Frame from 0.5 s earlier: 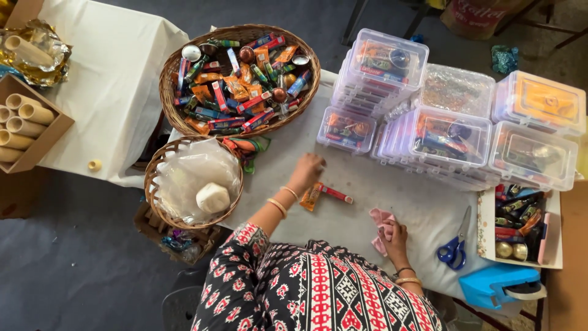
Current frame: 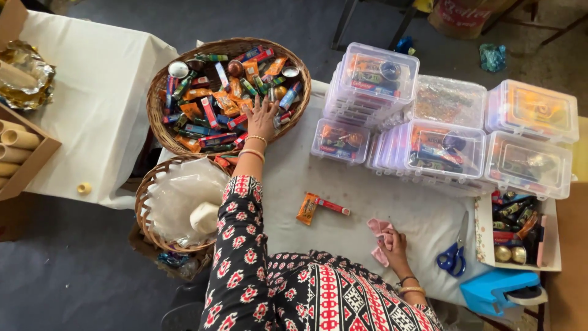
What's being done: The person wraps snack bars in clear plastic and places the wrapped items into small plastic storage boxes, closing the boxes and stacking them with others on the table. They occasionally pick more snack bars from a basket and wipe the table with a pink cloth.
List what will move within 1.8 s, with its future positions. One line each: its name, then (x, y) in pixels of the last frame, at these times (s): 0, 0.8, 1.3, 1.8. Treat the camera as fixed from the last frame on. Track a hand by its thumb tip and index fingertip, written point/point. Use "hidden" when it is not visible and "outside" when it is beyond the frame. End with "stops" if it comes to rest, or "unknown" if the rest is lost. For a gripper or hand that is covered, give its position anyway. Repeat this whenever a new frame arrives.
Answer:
pink cloth: (379, 239) (375, 233) (346, 233) (351, 243)
small round copper-brown container: (289, 144) (318, 203) (340, 229) (342, 240)
left hand: (270, 117)/(277, 100) (322, 214)/(317, 188) (349, 237)/(340, 205) (348, 254)/(347, 222)
right hand: (378, 241)/(385, 229) (381, 227)/(381, 222) (352, 217)/(343, 209) (348, 246)/(346, 227)

